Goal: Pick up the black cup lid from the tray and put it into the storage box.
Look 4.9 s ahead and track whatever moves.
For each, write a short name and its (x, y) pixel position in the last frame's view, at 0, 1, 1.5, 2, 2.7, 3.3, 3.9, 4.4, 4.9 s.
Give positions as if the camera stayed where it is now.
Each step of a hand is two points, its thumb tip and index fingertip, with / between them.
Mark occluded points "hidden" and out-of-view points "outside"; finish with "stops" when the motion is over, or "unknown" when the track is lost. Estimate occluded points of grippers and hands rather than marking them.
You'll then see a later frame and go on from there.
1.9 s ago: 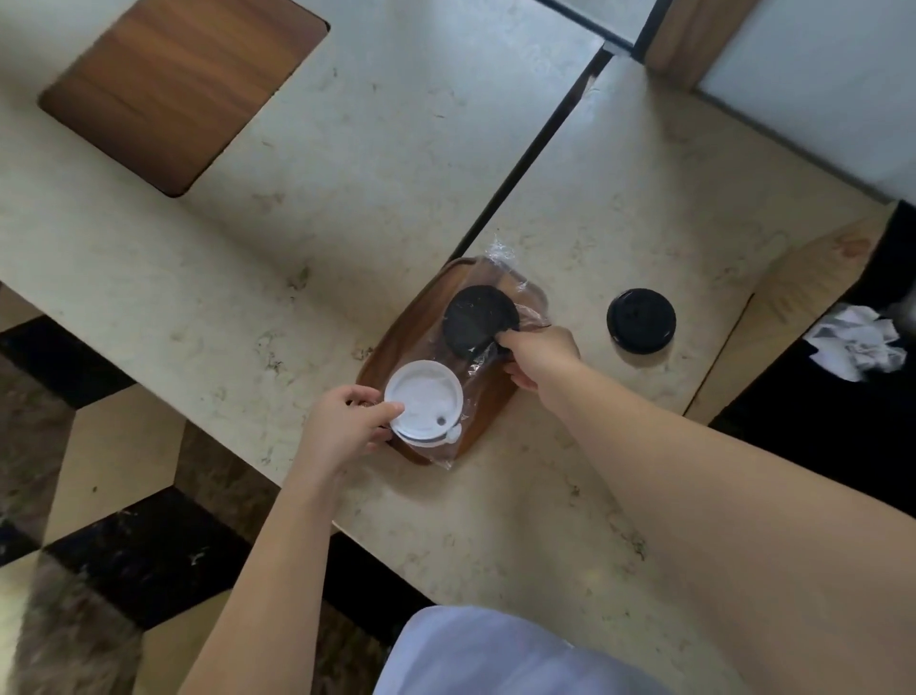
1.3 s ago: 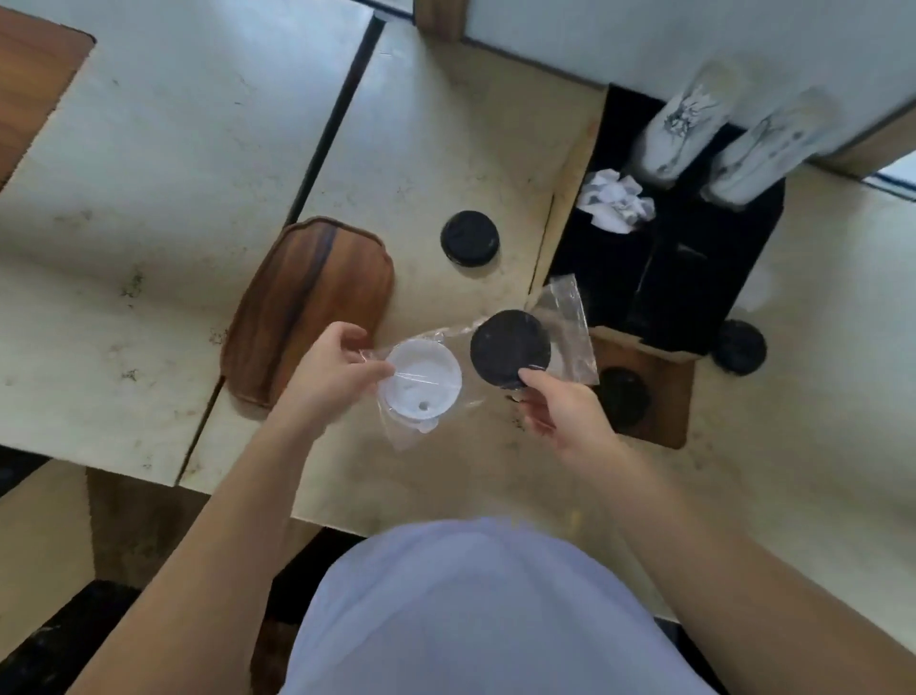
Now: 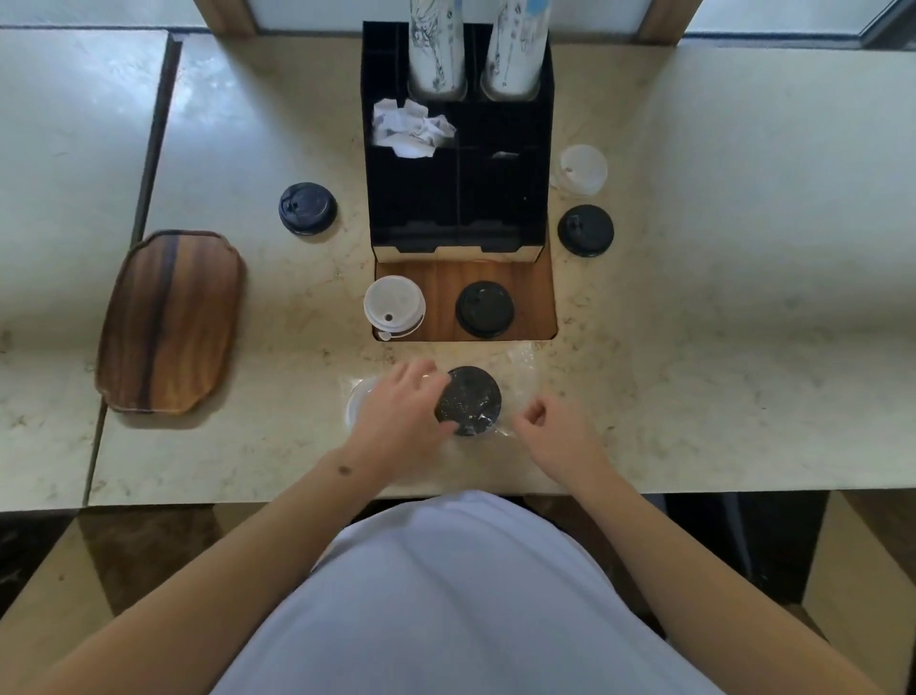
clear plastic bag: (441, 398) (506, 406) (512, 403) (497, 396) (441, 396) (446, 403) (492, 393) stops
black cup lid: (468, 400) (474, 397) (475, 400) (467, 400) (464, 400) (458, 406) (572, 333) (492, 186) (485, 218)
white cup lid: (362, 403) (362, 403) (362, 403) (377, 404) (398, 407) (401, 404) (403, 401) (403, 394) (403, 387)
left hand: (450, 426)/(440, 383) (483, 427)/(477, 366) (484, 429)/(480, 363) (445, 430)/(424, 346) (413, 438)/(398, 367) (412, 434)/(399, 362) (409, 430)/(401, 359) (413, 423)/(400, 353) (411, 421)/(401, 352)
right hand: (515, 417)/(525, 430) (532, 394)/(536, 401) (576, 367)/(577, 367) (544, 386)/(532, 377) (494, 390)/(497, 390) (482, 404)/(488, 404) (571, 311)/(575, 307) (502, 203)/(506, 169) (500, 251)/(493, 209)

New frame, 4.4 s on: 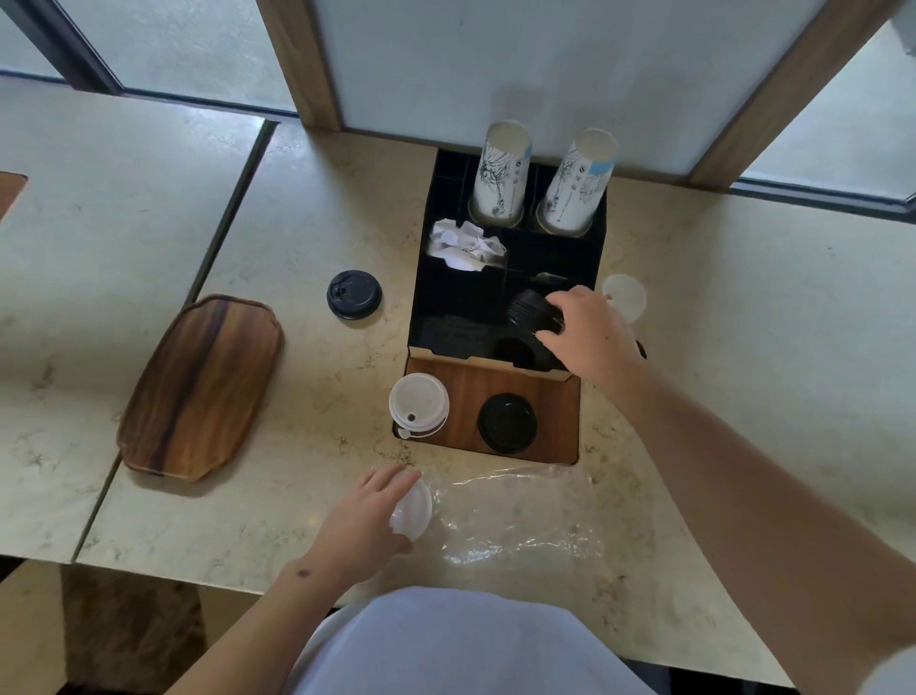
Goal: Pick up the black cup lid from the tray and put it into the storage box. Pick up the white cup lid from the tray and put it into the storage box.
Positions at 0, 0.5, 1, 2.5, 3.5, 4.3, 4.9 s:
clear plastic bag: (508, 519) (508, 519) (508, 519) (493, 509) (469, 510) (414, 473) (346, 424)
black cup lid: (534, 312) (522, 334) (528, 329) stops
white cup lid: (412, 509) (412, 503) (413, 505) (438, 509) (492, 518) (518, 465) (531, 453)
left hand: (416, 537)/(416, 458) (414, 533)/(418, 456) (418, 534)/(418, 456) (410, 513)/(413, 512) (386, 497)/(381, 497) (316, 491)/(314, 489) (271, 490)/(263, 491)
right hand: (541, 330)/(550, 298) (531, 366)/(531, 327) (549, 371)/(545, 355) (471, 508)/(472, 498) (512, 535)/(510, 527) (531, 466)/(528, 460) (519, 474)/(518, 461)

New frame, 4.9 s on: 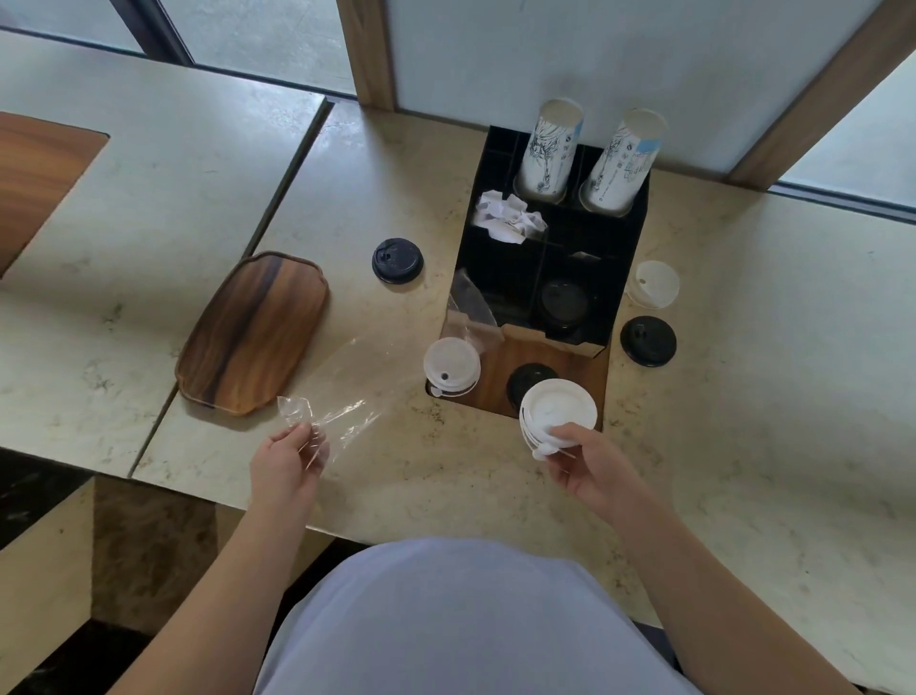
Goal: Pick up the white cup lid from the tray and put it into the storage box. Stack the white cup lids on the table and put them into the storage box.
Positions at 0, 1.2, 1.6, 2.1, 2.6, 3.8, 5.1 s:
clear plastic bag: (384, 375) (399, 397) (389, 397) (366, 406) (354, 397) (335, 386) (335, 386)
white cup lid: (558, 416) (493, 289) (489, 293) (496, 290) stops
white cup lid with tab: (451, 367) (451, 367) (451, 367) (451, 367) (451, 367) (457, 362) (538, 313)
left hand: (312, 428)/(304, 427) (319, 442)/(308, 445) (325, 434)/(315, 436) (312, 446)/(302, 446) (292, 458)/(288, 465) (450, 341)/(433, 349) (531, 273)/(556, 284)
right hand: (547, 432)/(545, 423) (487, 318)/(502, 263) (492, 301)/(493, 274) (417, 319)/(430, 338) (396, 309)/(400, 311) (472, 357)/(471, 362) (625, 291)/(671, 271)

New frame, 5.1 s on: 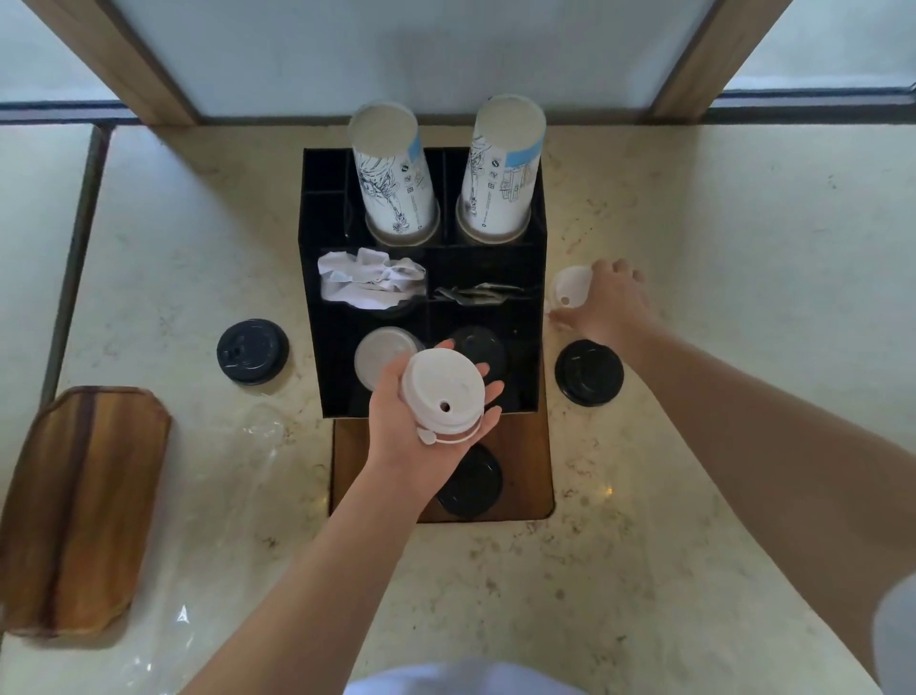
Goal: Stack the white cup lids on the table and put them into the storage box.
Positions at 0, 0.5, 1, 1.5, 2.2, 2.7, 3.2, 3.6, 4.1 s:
white cup lid with tab: (442, 391) (438, 432) (404, 527) (396, 554) (395, 455) (390, 394) (391, 402) (362, 370) (373, 371)
white cup lid: (574, 288) (483, 398) (414, 519) (400, 552) (398, 447) (389, 389) (389, 397) (359, 366) (370, 367)
left hand: (413, 357)/(454, 352) (422, 387)/(463, 398) (386, 472)/(452, 472) (369, 495)/(449, 499) (355, 404)/(298, 335) (382, 418)/(316, 338) (385, 470)/(302, 364) (380, 482)/(301, 364) (380, 483)/(302, 363)
right hand: (550, 314)/(601, 271) (455, 454)/(488, 366) (386, 600)/(400, 478) (366, 633)/(371, 476) (361, 504)/(387, 400) (377, 440)/(387, 352) (384, 445)/(381, 357) (362, 404)/(364, 321) (381, 396)/(374, 326)

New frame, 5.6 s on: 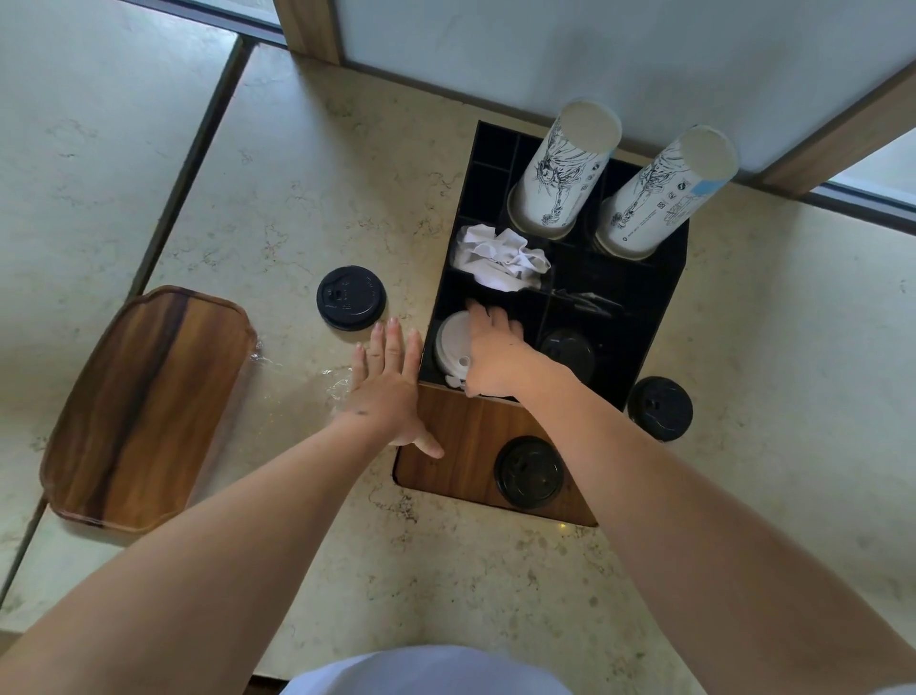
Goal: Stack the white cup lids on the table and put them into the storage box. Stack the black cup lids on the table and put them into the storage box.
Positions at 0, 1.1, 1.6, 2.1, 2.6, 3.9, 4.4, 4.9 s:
black cup lid: (528, 471) (528, 471) (528, 471) (528, 471) (528, 471) (533, 468) (557, 540) (556, 534)
left hand: (448, 458)/(405, 322) (448, 459)/(406, 324) (448, 459)/(407, 323) (448, 460)/(407, 323) (447, 455)/(406, 320) (478, 466)/(483, 459) (581, 496)/(618, 534) (587, 475)/(603, 501)
right hand: (469, 385)/(474, 300) (477, 372)/(469, 306) (488, 364)/(463, 310) (485, 366)/(462, 313) (467, 377)/(461, 308) (519, 498)/(565, 431) (582, 606)/(582, 494) (638, 431)/(694, 376)

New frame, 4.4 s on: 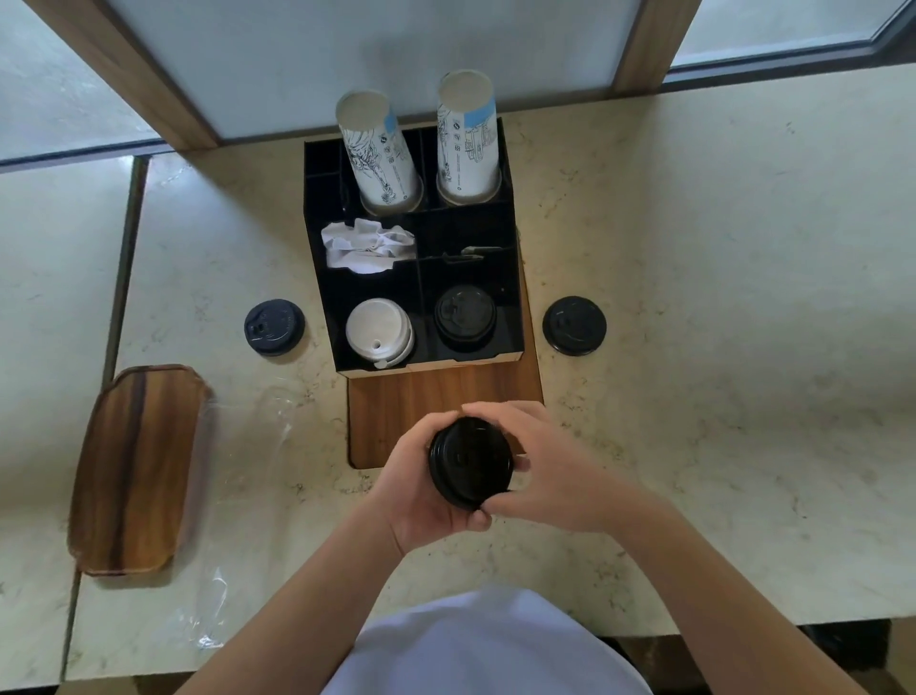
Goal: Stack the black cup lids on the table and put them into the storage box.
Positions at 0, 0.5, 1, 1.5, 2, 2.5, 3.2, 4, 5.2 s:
black cup lid: (469, 461) (477, 456) (466, 446) (449, 499) (449, 494) (453, 488) (410, 466) (206, 415) (212, 463)
black cup lid: (574, 325) (572, 322) (538, 404) (527, 470) (473, 455) (462, 470) (419, 455) (214, 404) (237, 443)
black cup lid: (273, 327) (273, 327) (273, 327) (273, 327) (273, 327) (273, 327) (273, 327) (272, 327) (280, 413)
left hand: (466, 414)/(512, 437) (471, 395)/(502, 415) (464, 402)/(492, 418) (463, 451)/(487, 470) (459, 426)/(497, 447) (455, 425)/(495, 449) (395, 407)/(455, 418) (187, 380)/(222, 365) (214, 395)/(264, 392)
right hand: (487, 505)/(464, 410) (561, 353)/(597, 285) (517, 440)/(545, 374) (535, 448)/(523, 416) (478, 426)/(462, 406) (468, 432)/(449, 416) (395, 495)/(408, 407) (253, 352)/(269, 314) (243, 481)/(223, 379)

